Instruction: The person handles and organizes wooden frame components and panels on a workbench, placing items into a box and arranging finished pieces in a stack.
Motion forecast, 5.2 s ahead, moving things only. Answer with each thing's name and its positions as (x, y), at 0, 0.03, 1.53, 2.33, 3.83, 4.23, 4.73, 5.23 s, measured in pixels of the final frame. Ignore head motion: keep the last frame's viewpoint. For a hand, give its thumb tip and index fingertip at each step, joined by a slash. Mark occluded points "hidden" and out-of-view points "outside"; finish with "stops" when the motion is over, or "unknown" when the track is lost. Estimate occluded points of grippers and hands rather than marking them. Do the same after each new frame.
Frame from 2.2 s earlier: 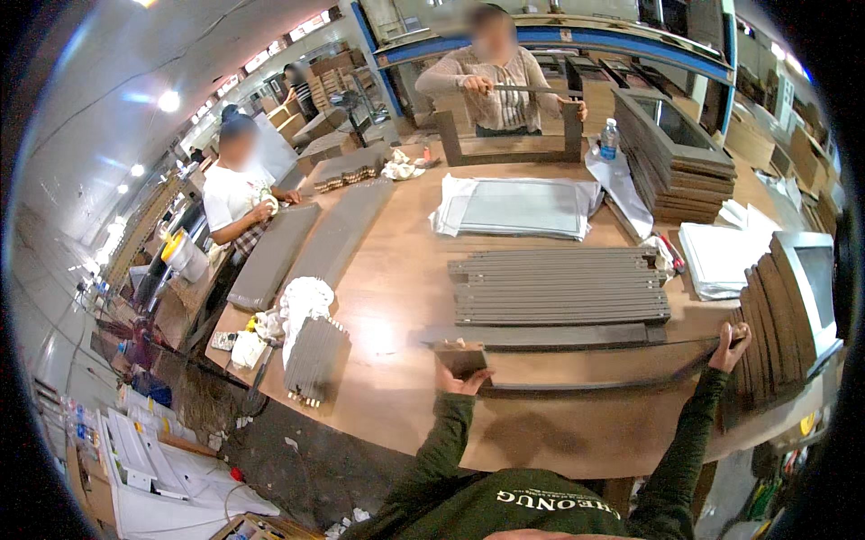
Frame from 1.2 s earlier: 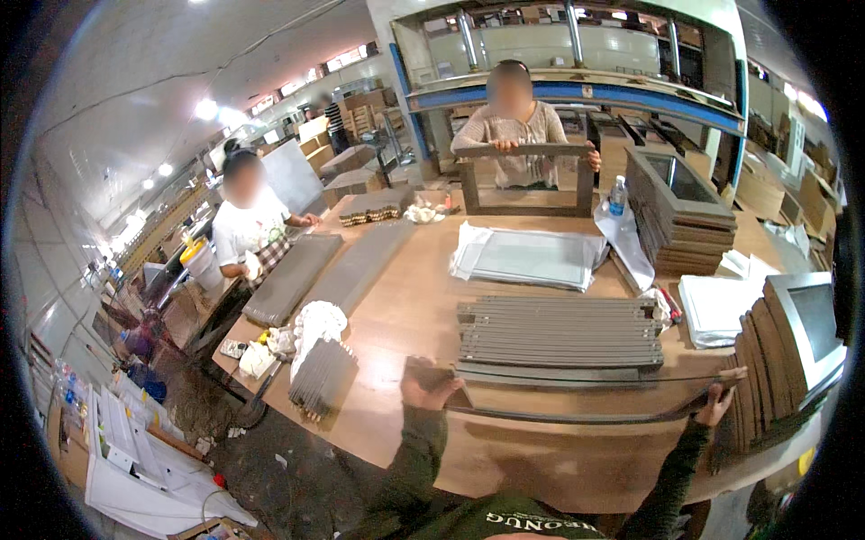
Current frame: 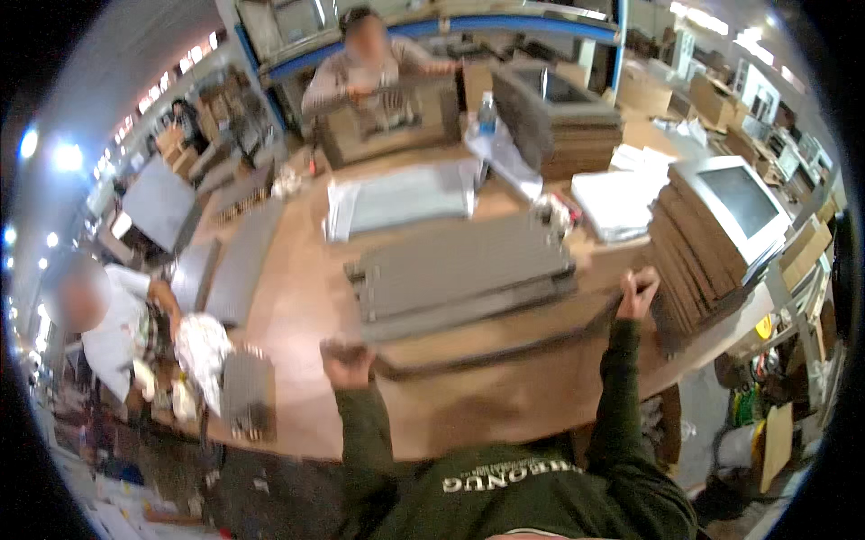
gray door frame with glass pane: (497, 337) (494, 336) (509, 324) (544, 333) (542, 319) (510, 320) (522, 313) (516, 316)
long gray wooden rail: (466, 313) (466, 313) (466, 313) (469, 306) (476, 312) (551, 266) (569, 262) (568, 262)
left hand: (317, 346)/(333, 339) (317, 343)/(335, 335) (338, 343)/(353, 340) (425, 345)/(411, 313) (373, 349)/(365, 318) (379, 329)/(381, 282) (401, 318)/(412, 270) (399, 324)/(415, 279)
right hand: (625, 275)/(640, 267) (627, 270)/(642, 263) (645, 266)/(655, 265) (668, 280)/(674, 275) (658, 256)/(671, 249) (613, 260)/(637, 254) stops

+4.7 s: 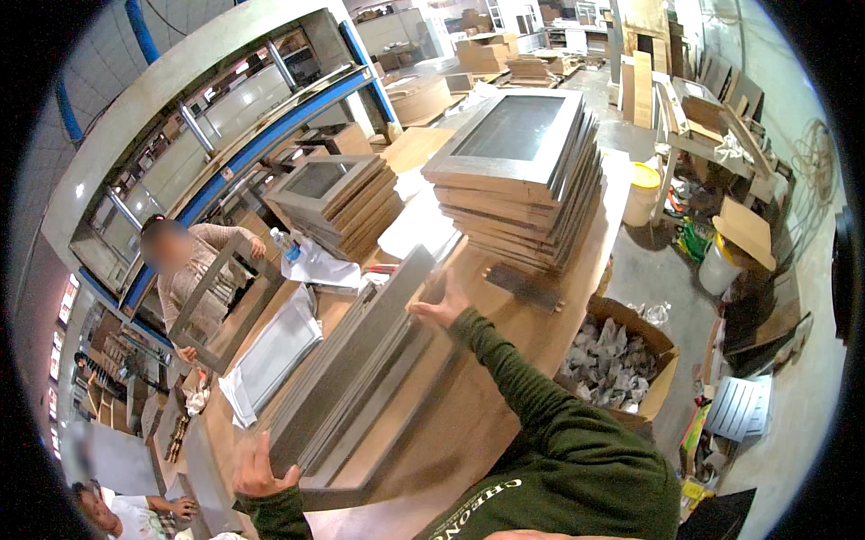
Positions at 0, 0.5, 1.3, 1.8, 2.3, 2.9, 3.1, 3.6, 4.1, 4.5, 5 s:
gray door frame with glass pane: (381, 398) (378, 404) (374, 408) (369, 410) (362, 419) (360, 420) (347, 430) (366, 406) (346, 425) (339, 434) (359, 418)
long gray wooden rail: (351, 354) (349, 356) (362, 381) (362, 388) (352, 398) (334, 395) (339, 387) (355, 362) (339, 376) (337, 372) (341, 388)
left hand: (290, 467)/(265, 435) (292, 472)/(270, 440) (280, 461)/(277, 465) (290, 456)/(289, 457) (288, 484)/(243, 461) (296, 477)/(292, 470) (303, 474)/(292, 478) (301, 483)/(288, 484) (301, 472)/(279, 473) (301, 468)/(283, 465) (336, 469)/(312, 467)
right hand: (411, 308)/(437, 272) (414, 306)/(438, 274) (442, 219)/(442, 209) (388, 223)/(398, 220) (393, 260)/(410, 256) (306, 464)/(293, 445) (306, 458)/(290, 439) (314, 453)/(295, 444) (312, 450)/(296, 438) (281, 469)/(253, 437) (274, 483)/(233, 443)

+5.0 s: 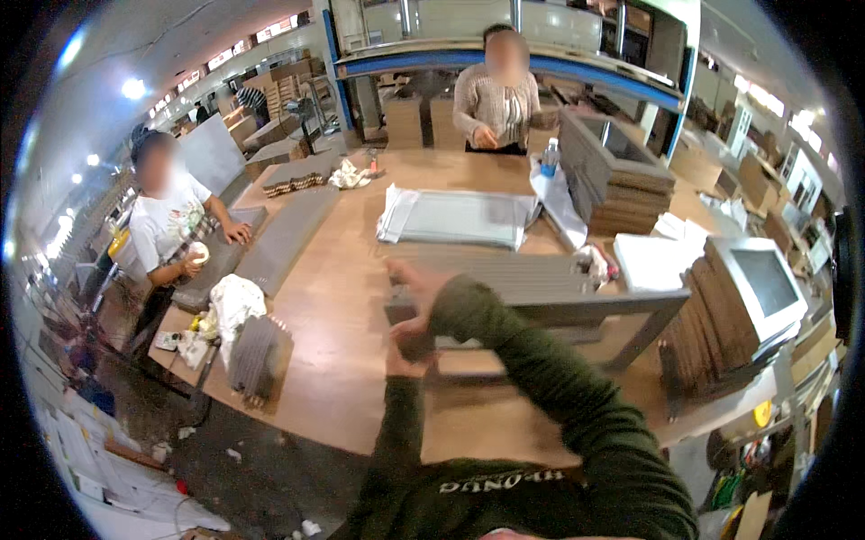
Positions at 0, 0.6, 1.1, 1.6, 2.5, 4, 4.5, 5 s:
gray door frame with glass pane: (527, 342) (522, 368) (510, 148) (552, 362) (510, 355) (506, 352) (500, 416) (527, 403)
long gray wooden rail: (554, 310) (524, 322) (656, 195) (581, 328) (519, 328) (526, 328) (514, 457) (544, 463)
left hand: (434, 349)/(414, 326) (480, 398)/(486, 402) (319, 218)/(311, 184) (552, 346)/(570, 310) (486, 342)/(508, 303) (499, 344)/(498, 318) (328, 399)/(326, 384) (357, 409)/(370, 403)
right hand: (425, 321)/(420, 252) (582, 357)/(597, 312) (547, 330)/(580, 302) (601, 386)/(611, 385) (600, 362)/(639, 343) (612, 363)/(636, 351) (657, 425)/(648, 397) (677, 432)/(679, 403)

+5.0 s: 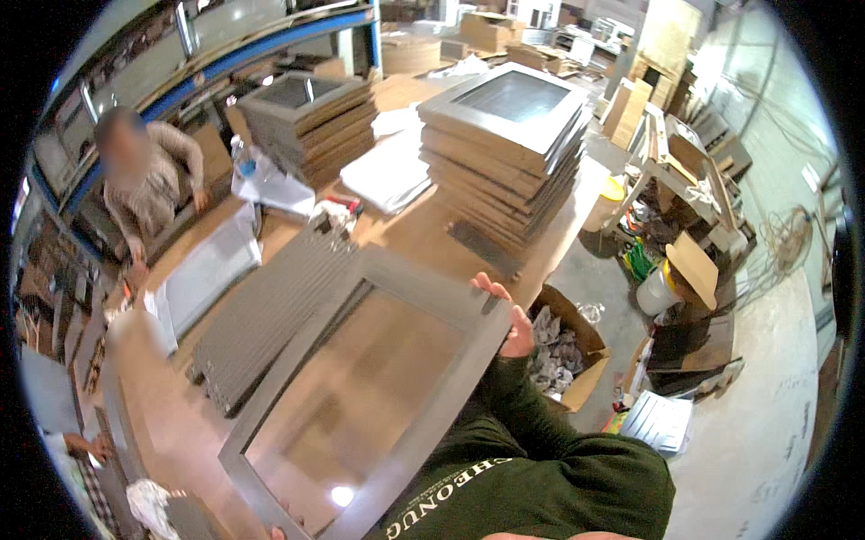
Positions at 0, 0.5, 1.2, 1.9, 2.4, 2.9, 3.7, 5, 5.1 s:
gray door frame with glass pane: (358, 398) (679, 82) (538, 87) (555, 74) (538, 74) (519, 102) (557, 89) (532, 95) (532, 95)
long gray wooden rail: (426, 429) (533, 213) (541, 139) (570, 127) (565, 126) (529, 147) (542, 146) hidden hidden
short gray rail with dowels: (484, 250) (484, 250) (484, 250) (484, 250) (484, 250) (484, 250) (484, 250) (361, 381) (330, 433)
stack of glass-paneled doors: (503, 155) (503, 155) (503, 155) (503, 155) (503, 155) (530, 165) (536, 150) (503, 158) (503, 158)
left hand: (273, 505)/(278, 491) (294, 322)/(313, 290) (460, 148)/(428, 141) (395, 112)/(413, 114) (401, 108)/(412, 118) (386, 136)/(395, 147) (397, 146)/(406, 140) (346, 372)/(348, 362) (308, 432)/(315, 417)
right hand: (520, 309)/(497, 284) (629, 160)/(608, 137) (562, 111)/(577, 111) (574, 125)/(582, 111) (571, 135)/(571, 120) (554, 176)/(568, 177) (547, 194)/(551, 190) (393, 309)/(383, 302) (364, 313)/(354, 292)

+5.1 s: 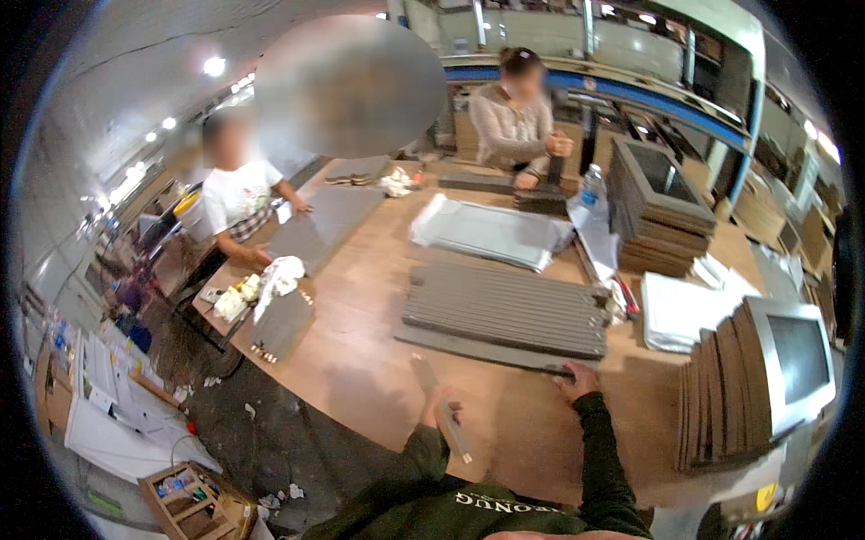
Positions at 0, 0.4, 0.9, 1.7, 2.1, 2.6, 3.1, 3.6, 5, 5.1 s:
long gray wooden rail: (489, 352) (479, 354) (492, 382) (515, 389) (527, 394) (481, 358) (483, 358) (455, 370) (503, 382) (499, 383)
short gray rail with dowels: (442, 408) (378, 405) (402, 367) (562, 346) (568, 369) (567, 376) (593, 387) (626, 420) (611, 430) (614, 434)
clear glass pane: hidden hidden hidden hidden hidden hidden hidden (475, 233) (495, 234) (500, 234)
left hand: (435, 390)/(448, 389) (372, 387)/(390, 389) (387, 356)/(402, 358) (555, 367)/(559, 353) (558, 385)/(571, 370) (566, 387)/(575, 370) (580, 398)/(591, 386) (495, 370)/(498, 357) (437, 250)/(441, 246) (436, 246)/(442, 239)
right hand: (557, 381)/(568, 362) (536, 390)/(562, 361) (571, 418)/(585, 397) (553, 412)/(575, 408) (553, 414)/(576, 407) (571, 418)/(593, 408) (607, 485)/(621, 479) (591, 405)/(631, 410) (575, 411)/(595, 416) (575, 411)/(595, 415)

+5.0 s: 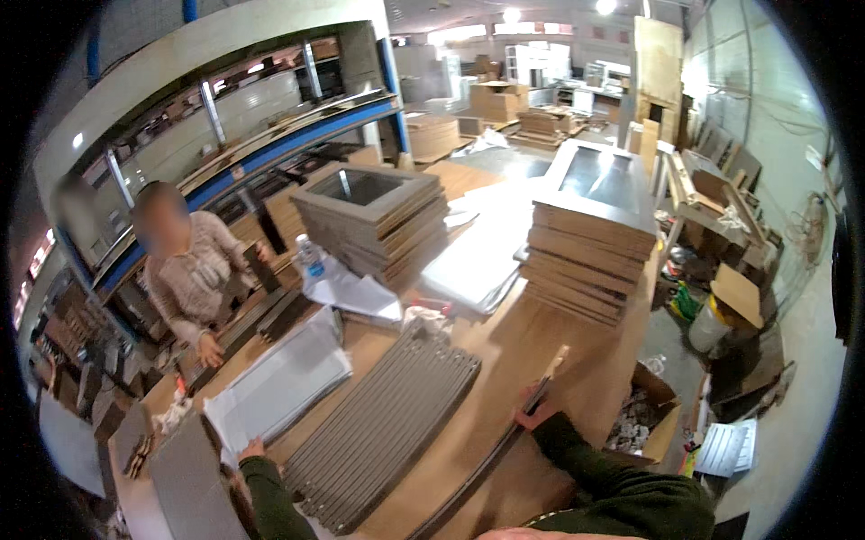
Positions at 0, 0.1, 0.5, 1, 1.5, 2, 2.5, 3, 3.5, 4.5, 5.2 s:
long gray wooden rail: (476, 477) (474, 480) (459, 501) (530, 530) (539, 527) (527, 523) (510, 512) (459, 501) (457, 489) (453, 501) (464, 510)
short gray rail with dowels: (546, 379) (551, 378) (530, 370) (547, 375) (544, 374) (545, 375) (543, 363) (550, 343) (556, 335) (552, 339) (546, 349)
clear glass pane: (281, 382) (286, 379) (286, 388) (452, 471) (487, 467) (480, 474) (474, 482) (449, 478) (446, 475) (456, 451) (447, 464)
left hand: (260, 447)/(257, 439) (257, 445)/(252, 434) (225, 437)/(220, 436) outside outside outside outside/(328, 532) outside/(342, 524) (364, 539)/(341, 520) outside outside
right hand: (520, 410)/(530, 392) (520, 410)/(529, 391) (510, 405)/(527, 376) (526, 390)/(553, 331) (526, 388)/(543, 334) (530, 383)/(541, 342) (524, 357)/(543, 334) (539, 331)/(550, 313) (544, 329)/(554, 309) (547, 323)/(552, 313) (523, 342)/(535, 325)

